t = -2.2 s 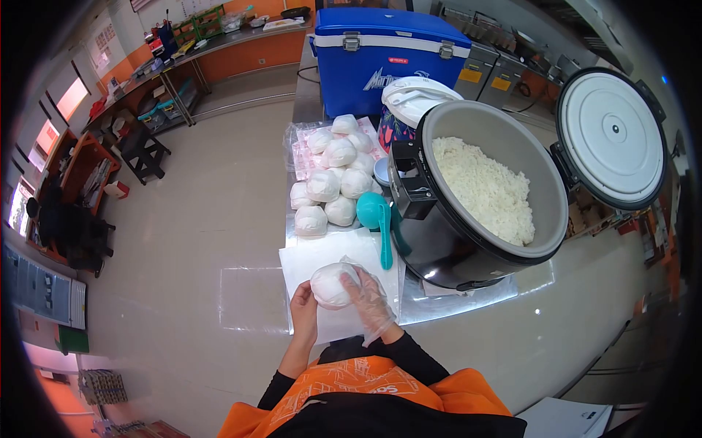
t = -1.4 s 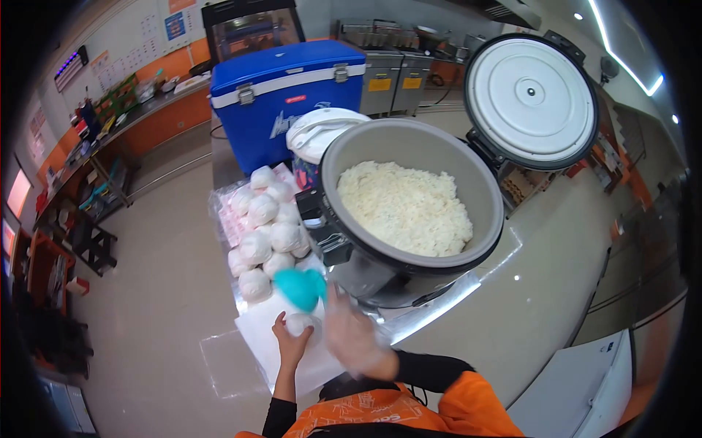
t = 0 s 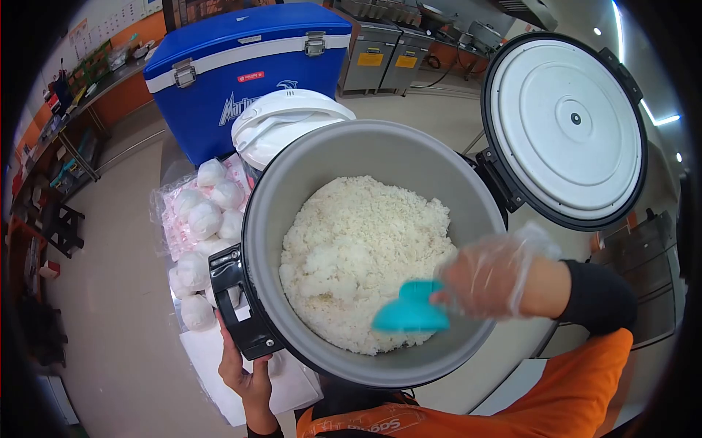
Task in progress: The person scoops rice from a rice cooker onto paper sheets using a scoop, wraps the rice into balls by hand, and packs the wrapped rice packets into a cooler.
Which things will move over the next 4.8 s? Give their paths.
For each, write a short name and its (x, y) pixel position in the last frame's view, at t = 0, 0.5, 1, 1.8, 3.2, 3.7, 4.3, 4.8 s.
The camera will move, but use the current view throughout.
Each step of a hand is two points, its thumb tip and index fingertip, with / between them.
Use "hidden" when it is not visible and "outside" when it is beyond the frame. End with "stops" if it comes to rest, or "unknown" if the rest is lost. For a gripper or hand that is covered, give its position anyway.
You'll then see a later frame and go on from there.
teal rice scoop: (411, 311) (361, 317) (359, 248) (391, 237) (181, 365) (216, 355) (222, 354) (222, 354)
black rice cooker lid: (568, 129) (568, 129) (568, 129) (568, 129) (568, 129) (545, 113) (546, 102) (535, 103)
left hand: (261, 347)/(214, 321) (267, 349)/(218, 321) (271, 348)/(228, 316) (272, 349)/(230, 319) (198, 402)/(211, 396) (222, 390)/(211, 389) (211, 404)/(193, 407) (210, 432)/(194, 431)
right hand: (450, 300)/(464, 284) (401, 304)/(400, 296) (384, 239)/(397, 227) (414, 229)/(418, 226) (624, 199)/(616, 185) (567, 138)/(565, 131) (542, 90)/(542, 77) unknown

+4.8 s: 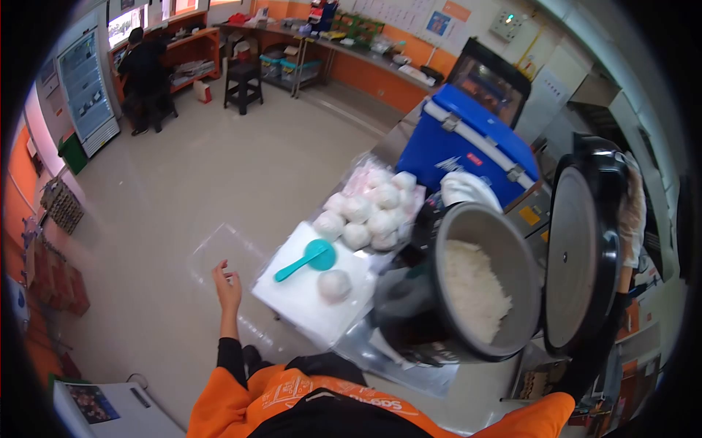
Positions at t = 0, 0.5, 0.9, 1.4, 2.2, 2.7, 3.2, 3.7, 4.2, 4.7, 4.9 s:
black rice cooker lid: (585, 252) (468, 247) (486, 264) (493, 266) (501, 267) stops
blue cooler lid: (486, 130) (486, 130) (486, 130) (486, 130) (489, 139) (501, 133) (502, 104) (494, 113) stops
left hand: (233, 275)/(225, 261) (145, 298)/(141, 290) (93, 152)/(94, 140) unknown
right hand: (616, 188)/(621, 164) (474, 212)/(463, 187) (464, 207)/(457, 186) unknown

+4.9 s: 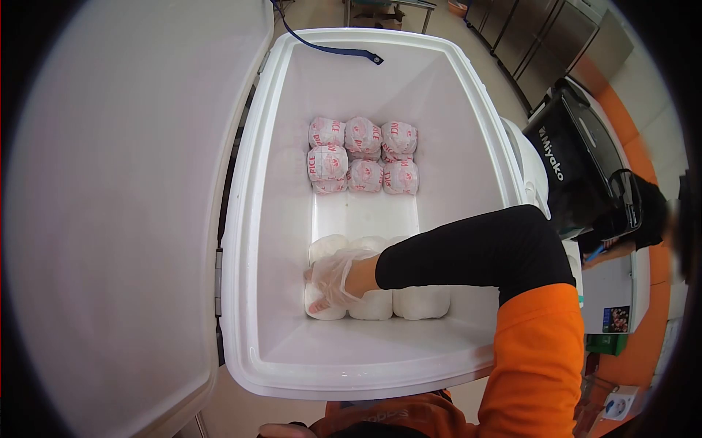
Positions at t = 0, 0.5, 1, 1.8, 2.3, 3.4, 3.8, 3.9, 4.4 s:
white paper-wrapped rice ball: hidden hidden (479, 315) (556, 354) (553, 369) (329, 219) (373, 237) (373, 237) hidden
left hand: outside (393, 409)/(376, 406) (381, 376)/(377, 356) (529, 421)/(564, 388) (558, 407)/(490, 411) (393, 383)/(361, 374) (488, 421)/(500, 404) (493, 372)/(494, 358) (540, 384)/(540, 328)
right hand: (317, 309)/(318, 283) (571, 258)/(560, 254) (461, 324)/(486, 301) (569, 365)/(559, 319) (656, 295)/(509, 268) (319, 220)/(321, 214) (582, 303)/(574, 299) (542, 293)/(545, 283) (595, 292)/(568, 276)

